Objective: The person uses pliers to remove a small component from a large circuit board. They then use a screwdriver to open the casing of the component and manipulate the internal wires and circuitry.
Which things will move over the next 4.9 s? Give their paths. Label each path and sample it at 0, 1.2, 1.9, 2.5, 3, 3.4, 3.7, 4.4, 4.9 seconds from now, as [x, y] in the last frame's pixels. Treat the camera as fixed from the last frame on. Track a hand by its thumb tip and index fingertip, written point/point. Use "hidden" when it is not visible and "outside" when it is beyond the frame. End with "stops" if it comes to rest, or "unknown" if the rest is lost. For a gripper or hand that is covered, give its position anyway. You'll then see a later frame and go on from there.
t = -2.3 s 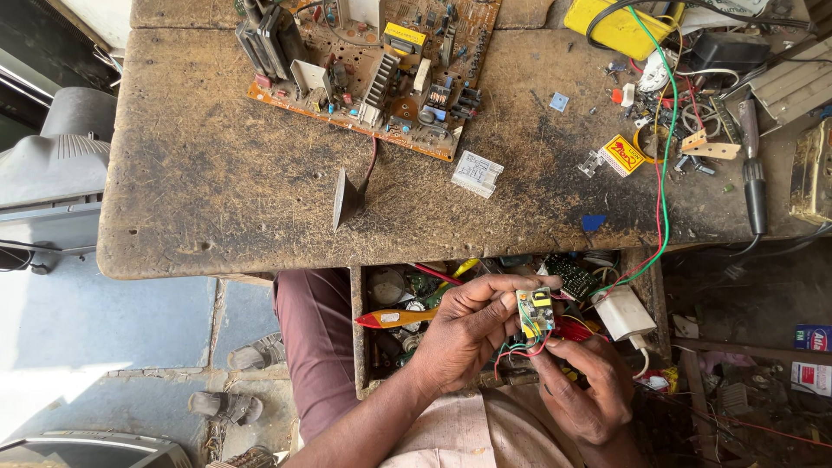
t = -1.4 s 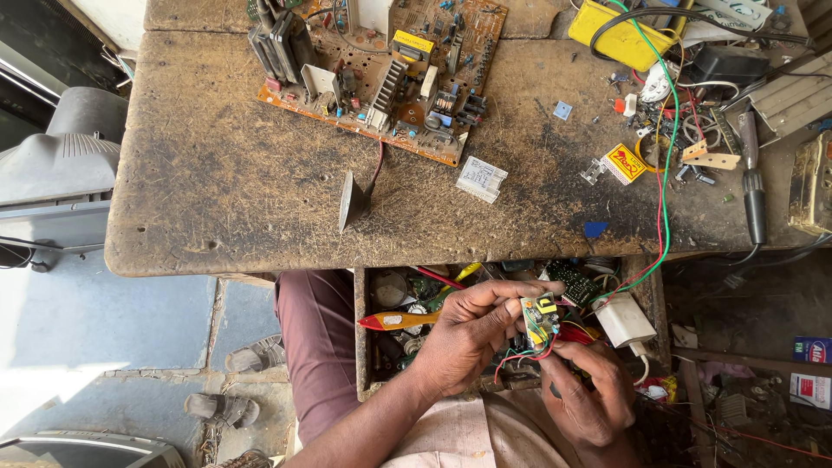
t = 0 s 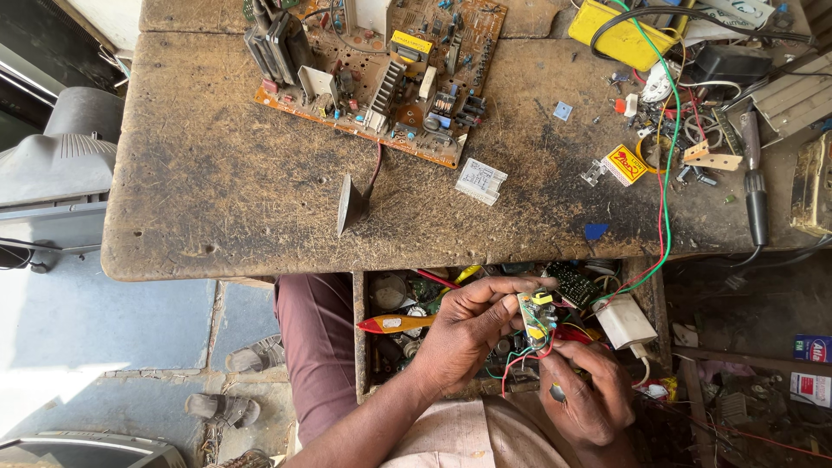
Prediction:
small green circuit board with wires: [538, 317] [547, 313] [555, 313] [588, 308] [588, 314] [594, 304] stops
clear plastic casing with white label: [481, 181] [481, 181] [481, 181] [481, 181] [501, 227] [519, 266] [527, 280] [535, 294] [539, 294]
small yellow and black screwdriver: [559, 391] [581, 388] [603, 387] [654, 354] [664, 362] [689, 373] [682, 374] [686, 374] [673, 390]
left hand: [513, 298]/[536, 284] [518, 303]/[536, 290] [524, 311]/[535, 298] [434, 280]/[416, 249] [500, 218]/[510, 152] [510, 288]/[496, 218] [520, 303]/[503, 230] [534, 316]/[519, 248] [533, 314]/[525, 254]
right hand: [544, 347]/[545, 346] [564, 345]/[575, 342] [574, 337]/[592, 328] [624, 327]/[627, 320] [628, 338]/[634, 316] [639, 327]/[650, 319] [630, 322]/[641, 313] [637, 323]/[644, 317] [623, 326]/[642, 319]

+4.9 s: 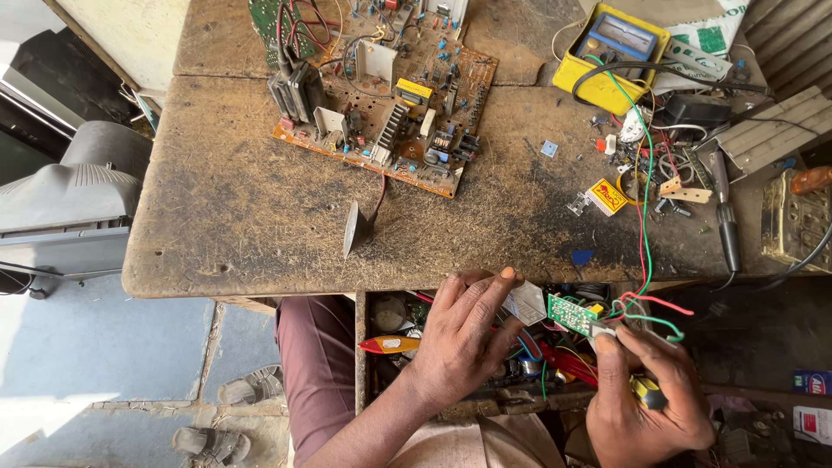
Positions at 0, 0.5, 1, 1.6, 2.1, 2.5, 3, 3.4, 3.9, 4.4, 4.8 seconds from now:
small green circuit board with wires: [573, 315] [556, 322] [547, 321] [539, 320] [541, 318] [540, 317] [526, 305] [524, 307] [530, 324] [532, 324] [513, 321]
clear plastic casing with white label: [525, 303] [524, 300] [524, 299] [521, 302] [522, 300] [521, 301] [517, 306] [517, 308] [522, 326] [526, 326] [510, 325]
small yellow and black screwdriver: [647, 391] [621, 398] [606, 398] [593, 394] [593, 388] [589, 385] [560, 364] [605, 357] [586, 326] [594, 346] [581, 348]
left hand: [521, 324]/[512, 268] [521, 322]/[510, 269] [518, 323]/[511, 271] [517, 328]/[506, 266] [515, 325]/[507, 266] [513, 325]/[510, 270] [516, 329]/[514, 276] [522, 332]/[510, 276] [519, 347]/[536, 300] [514, 345]/[529, 307] [497, 344]/[515, 306]
right hand: [602, 335]/[618, 328] [579, 344]/[597, 338] [567, 346]/[584, 333] [551, 344]/[566, 333] [551, 339]/[567, 325] [550, 336]/[564, 322] [529, 326]/[541, 306] [574, 327]/[589, 302] [542, 317]/[552, 274] [554, 339]/[566, 328] [551, 345]/[557, 308]

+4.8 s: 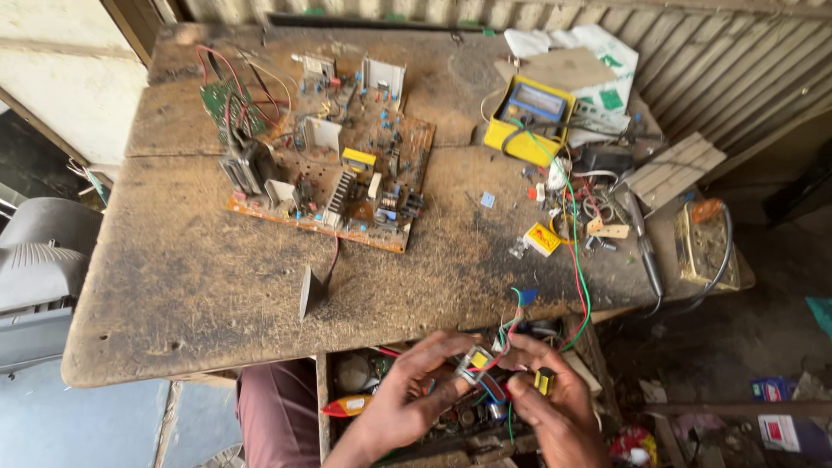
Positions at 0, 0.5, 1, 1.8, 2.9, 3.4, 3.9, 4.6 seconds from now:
small green circuit board with wires: [478, 361] [451, 284] [455, 297] [461, 296] stops
clear plastic casing with white label: [474, 365] [447, 286] [450, 299] [457, 298] stops
small clear plastic end cap: [519, 247] [519, 247] [505, 278] [484, 327] [471, 306] [465, 300] stops
small yellow and black screwdriver: [543, 381] [548, 269] [559, 268] stops
left hand: [464, 386]/[477, 347] [438, 304]/[454, 262] [425, 323]/[465, 281] [440, 317]/[468, 281] [450, 317]/[471, 281] [442, 319]/[472, 280] [449, 318]/[472, 281] [451, 324]/[474, 284]
right hand: [518, 381]/[520, 344] [539, 277]/[548, 252] [549, 249]/[553, 240] [494, 348]/[498, 307] [474, 328]/[491, 289] [466, 321]/[480, 283] [470, 319]/[479, 283] [475, 323]/[482, 290]

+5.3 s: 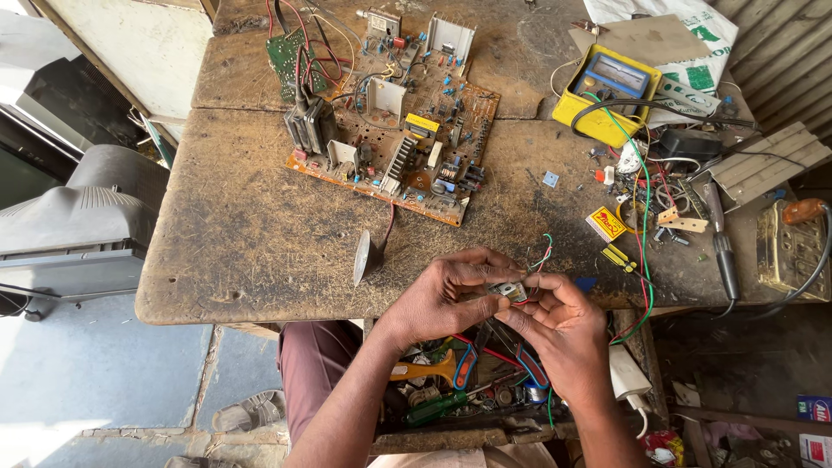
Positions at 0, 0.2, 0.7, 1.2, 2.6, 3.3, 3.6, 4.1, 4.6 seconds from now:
right hand: [506, 311]/[517, 285] [503, 318]/[515, 286] [520, 304]/[523, 289] [520, 301]/[522, 293] [533, 294]/[524, 274] [526, 312]/[535, 303] [519, 315]/[528, 306] [541, 310]/[577, 266] [533, 299]/[516, 276]

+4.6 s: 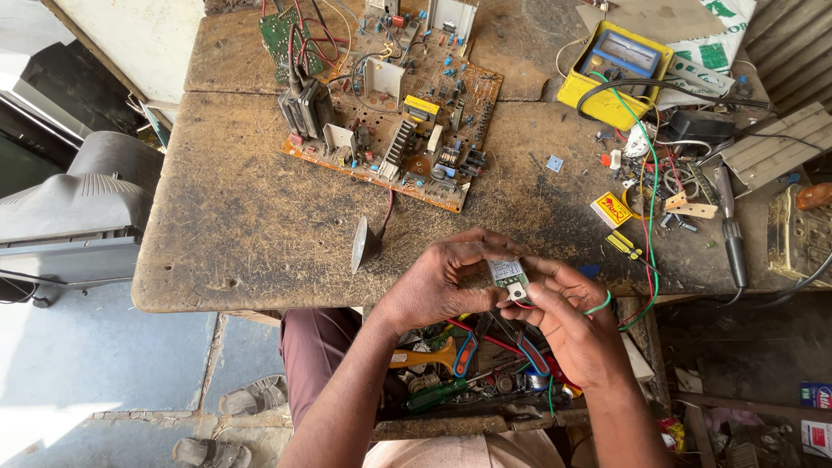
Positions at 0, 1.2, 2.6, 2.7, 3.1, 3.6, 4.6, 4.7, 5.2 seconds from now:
small green circuit board with wires: [511, 278] [512, 262] [527, 278] [530, 273] [523, 279] [522, 284] [522, 260] [520, 259] [524, 274]
clear plastic casing with white label: [506, 270] [509, 252] [519, 276] [522, 274] [518, 282] [517, 290] [518, 262] [516, 259] [516, 273]
small clear plastic end cap: [516, 291] [518, 273] [540, 278] [544, 272] [535, 270] [535, 269] [547, 252] [546, 252] [546, 274]
left hand: [506, 304]/[521, 259] [503, 287]/[520, 246] [514, 288]/[517, 263] [519, 302]/[520, 268] [517, 302]/[521, 269] [516, 302]/[520, 275] [505, 279]/[518, 246] [507, 282]/[518, 249] [504, 299]/[513, 272]
right hand: [535, 288]/[518, 265] [534, 282]/[529, 255] [535, 299]/[545, 266] [544, 293]/[551, 271] [534, 298]/[541, 279] [559, 283]/[568, 273] [605, 280]/[609, 268] [603, 282]/[609, 268] [571, 292]/[575, 279]

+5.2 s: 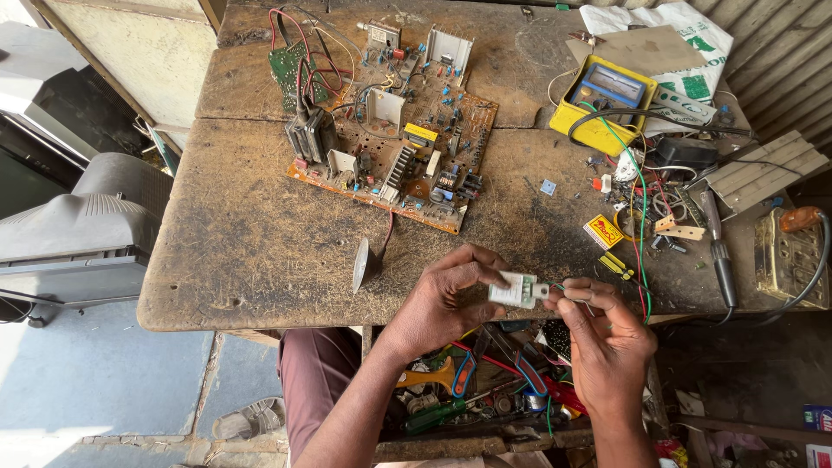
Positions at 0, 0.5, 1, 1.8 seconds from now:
right hand: [565, 309]/[568, 296] [580, 298]/[597, 280] [544, 310]/[551, 294] [541, 304]/[537, 288]

